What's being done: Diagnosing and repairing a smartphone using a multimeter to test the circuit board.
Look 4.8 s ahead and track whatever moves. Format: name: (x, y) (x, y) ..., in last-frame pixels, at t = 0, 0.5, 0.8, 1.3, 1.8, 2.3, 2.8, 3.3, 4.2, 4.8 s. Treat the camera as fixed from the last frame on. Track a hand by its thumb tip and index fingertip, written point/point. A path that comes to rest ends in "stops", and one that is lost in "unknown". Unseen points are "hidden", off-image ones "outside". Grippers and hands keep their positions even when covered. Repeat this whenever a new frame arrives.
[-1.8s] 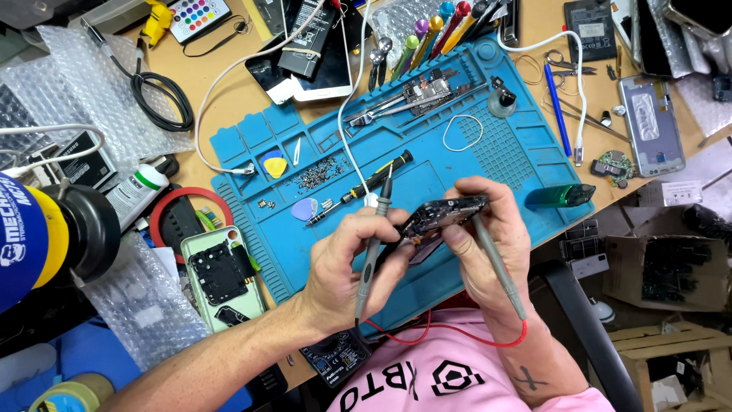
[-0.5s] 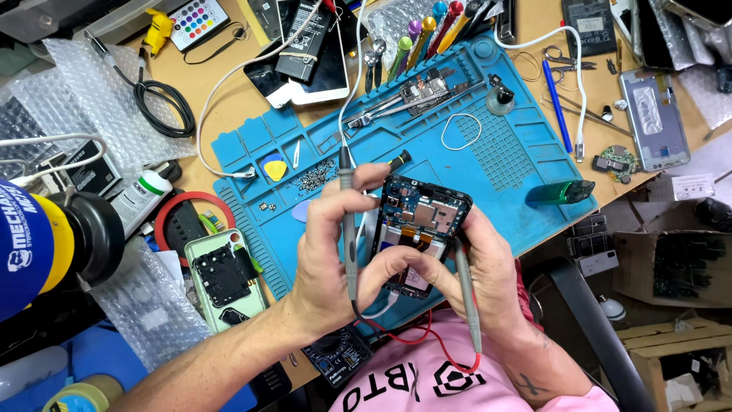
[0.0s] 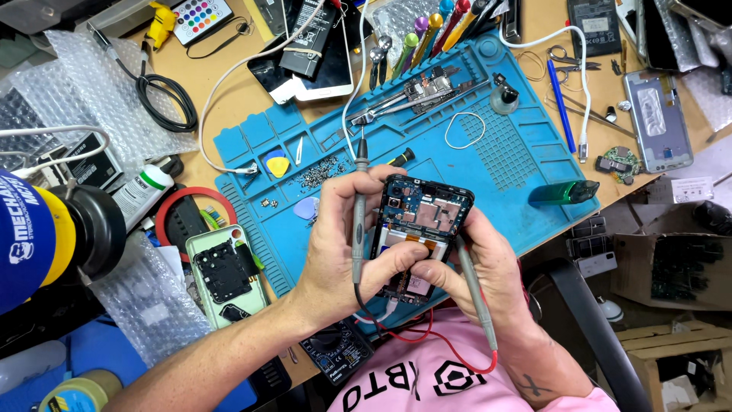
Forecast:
opened smartphone: (419, 237) (417, 236) (417, 237) (416, 241) (428, 251) (428, 254) (427, 258) (427, 259) (434, 260) (433, 261)
gray multimeter probe with black tip: (359, 215) (358, 214) (358, 210) (368, 213) (355, 299) (360, 286) (361, 287) (362, 288) (381, 321) (381, 319)
gray multimeter probe with red tip: (475, 286) (475, 285) (480, 279) (487, 274) (502, 276) (501, 291) (500, 297) (500, 299) (506, 303) (507, 302)
left hand: (419, 252)/(379, 190) (419, 251)/(378, 188) (417, 244)/(379, 181) (425, 259)/(386, 187) (384, 303)/(416, 264) (413, 278)/(415, 265) (414, 274)/(413, 268) (414, 278)/(414, 271) (425, 303)/(427, 283) (424, 302)/(427, 284)
right hand: (416, 268)/(432, 210) (420, 265)/(430, 208) (423, 258)/(428, 201) (434, 247)/(425, 196) (444, 248)/(429, 204) (446, 260)/(432, 208) (444, 263)/(433, 214) (445, 266)/(432, 217) (451, 267)/(438, 218) (451, 268)/(438, 220)

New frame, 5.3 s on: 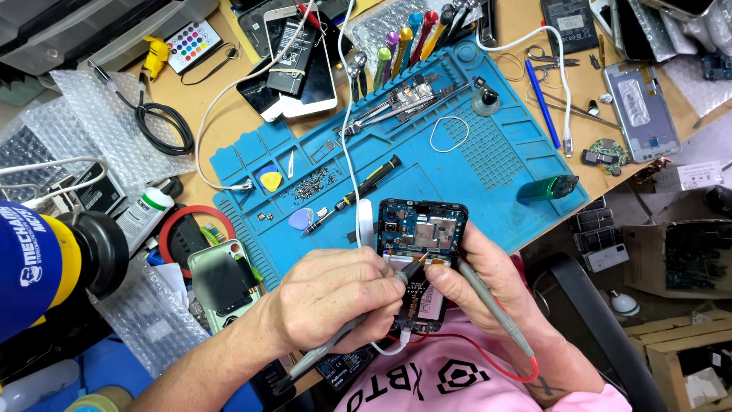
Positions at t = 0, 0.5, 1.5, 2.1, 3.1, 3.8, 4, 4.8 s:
opened smartphone: (417, 264) (413, 264) (414, 240) (419, 256) (426, 257) (427, 238) (426, 228) (448, 234)
gray multimeter probe with black tip: (352, 323) (343, 319) (355, 231) (365, 255) (388, 278) (386, 245) (382, 243) (393, 245)
gray multimeter probe with red tip: (488, 301) (486, 293) (473, 285) (473, 305) (493, 297) (484, 263) (474, 249) (523, 275)
left hand: (394, 302)/(400, 288) (386, 301)/(390, 293) (393, 237)/(396, 230) (406, 265)/(407, 256) (422, 290)/(412, 278) (423, 280)/(404, 255) (413, 261)/(400, 246) (419, 271)/(409, 256)
right hand: (433, 271)/(423, 225) (429, 266)/(418, 218) (426, 253)/(427, 210) (428, 273)/(440, 224) (446, 269)/(443, 215) (442, 237)/(443, 192) (431, 231)/(442, 184) (488, 247)/(475, 211)

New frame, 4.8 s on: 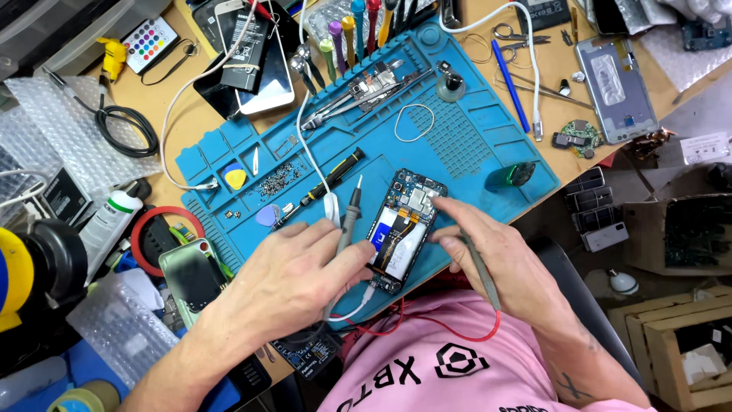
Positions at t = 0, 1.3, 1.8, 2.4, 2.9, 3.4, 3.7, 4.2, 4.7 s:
opened smartphone: (403, 229) (405, 217) (405, 217) (407, 216) (406, 215) stops
gray multimeter probe with black tip: (344, 243) (407, 251) (406, 248) (399, 255) (408, 242) (416, 232) stops
gray multimeter probe with red tip: (480, 268) (473, 249) (468, 242) (462, 244) (461, 244) (459, 246) stops
left hand: (371, 267)/(360, 254) (441, 253)/(420, 233) (426, 245)/(421, 233) (426, 245)/(419, 245) (432, 234)/(420, 229) (418, 222)/(424, 224) (413, 224)/(424, 224) (421, 224)/(425, 212) (414, 226)/(424, 217)
right hand: (446, 240)/(435, 204) (446, 223)/(424, 216) (444, 221)/(422, 210) (448, 212)/(423, 204) (445, 212)/(421, 204) (440, 214)/(421, 205) (441, 212)/(420, 204) (440, 217)/(420, 206) (437, 216)/(419, 207)

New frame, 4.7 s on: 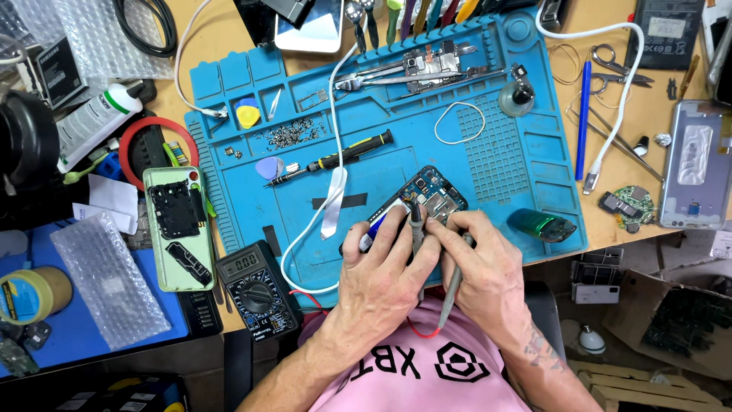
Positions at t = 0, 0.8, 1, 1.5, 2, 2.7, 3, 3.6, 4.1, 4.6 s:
gray multimeter probe with black tip: (419, 245) (393, 257) (331, 292) (313, 355) (302, 360) (297, 362) (298, 360) (297, 357) (308, 342) (317, 324)
gray multimeter probe with red tip: (456, 278) (453, 276) (458, 279) (467, 312) (379, 310) (365, 307) (367, 299) (366, 301) (384, 294) (418, 329)
left hand: (420, 241)/(433, 235) (429, 276)/(420, 243) (364, 344)/(357, 259) (342, 349)/(339, 326) (325, 351)/(327, 321) (324, 353)/(329, 324) (323, 352)/(328, 326) (320, 348)/(325, 323) (328, 332)/(335, 310) (344, 315)/(346, 296)
right hand: (447, 235)/(431, 219) (451, 233)/(431, 229) (461, 238)/(431, 218) (457, 324)/(456, 249) (361, 270)/(367, 275) (362, 264)/(364, 273) (378, 268)/(370, 276) (378, 268)/(365, 281) (366, 265)/(378, 267) (391, 327)/(412, 298)

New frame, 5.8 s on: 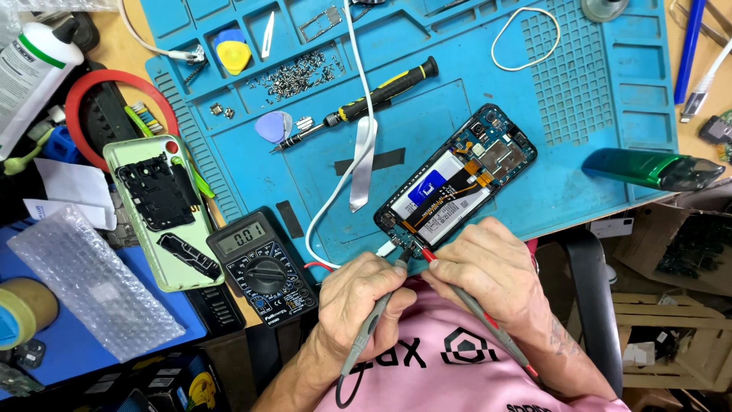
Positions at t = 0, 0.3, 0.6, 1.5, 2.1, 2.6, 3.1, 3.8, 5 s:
gray multimeter probe with black tip: (376, 311) (375, 312) (374, 313) (376, 314) (378, 315) (381, 317) (381, 317) (378, 317) (360, 301)

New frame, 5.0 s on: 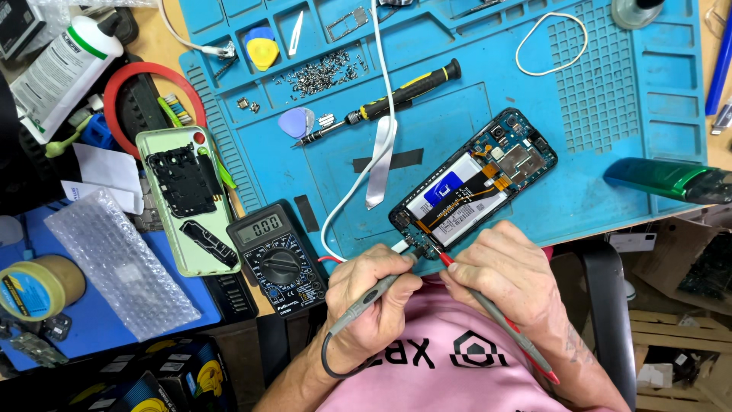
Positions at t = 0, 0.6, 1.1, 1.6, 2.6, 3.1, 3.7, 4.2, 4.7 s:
gray multimeter probe with black tip: (369, 298) (369, 297) (369, 297) (370, 299) (388, 315) (388, 318) (389, 320) (385, 312) (385, 312)
left hand: (414, 284)/(407, 264) (412, 283)/(405, 263) (412, 284)/(405, 264) (412, 285)/(405, 266) (421, 297)/(418, 282) (422, 294)/(419, 283) (421, 290)/(420, 284) (420, 294)/(417, 277) (421, 294)/(418, 276)

